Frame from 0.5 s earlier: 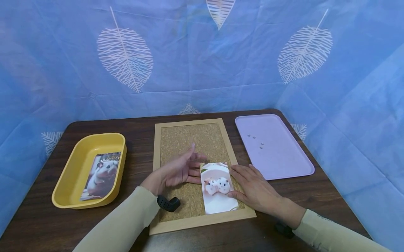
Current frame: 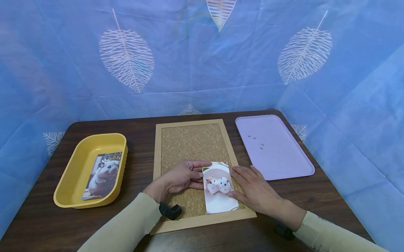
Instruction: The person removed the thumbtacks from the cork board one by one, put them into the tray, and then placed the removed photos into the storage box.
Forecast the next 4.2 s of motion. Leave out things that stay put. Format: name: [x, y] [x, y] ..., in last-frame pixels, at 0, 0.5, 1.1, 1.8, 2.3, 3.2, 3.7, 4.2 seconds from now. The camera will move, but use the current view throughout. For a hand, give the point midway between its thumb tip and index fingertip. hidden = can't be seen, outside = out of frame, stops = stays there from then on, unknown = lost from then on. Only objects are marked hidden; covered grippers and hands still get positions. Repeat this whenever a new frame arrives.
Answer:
photo of two white hamsters on a pink background: [220, 187] [216, 184] [207, 171] [178, 159] [136, 151] [93, 166] [99, 172] [101, 177]
left hand: [213, 169] [210, 168] [199, 158] [172, 146] [132, 136] [96, 151] [103, 157] [105, 162]

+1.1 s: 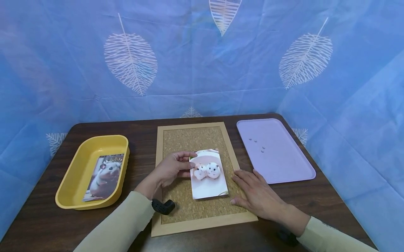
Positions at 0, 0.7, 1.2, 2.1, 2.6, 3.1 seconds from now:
photo of two white hamsters on a pink background: [208, 174] [181, 161] [139, 152] [96, 167] [102, 173] [103, 178]
left hand: [201, 160] [174, 148] [134, 138] [98, 152] [105, 158] [107, 164]

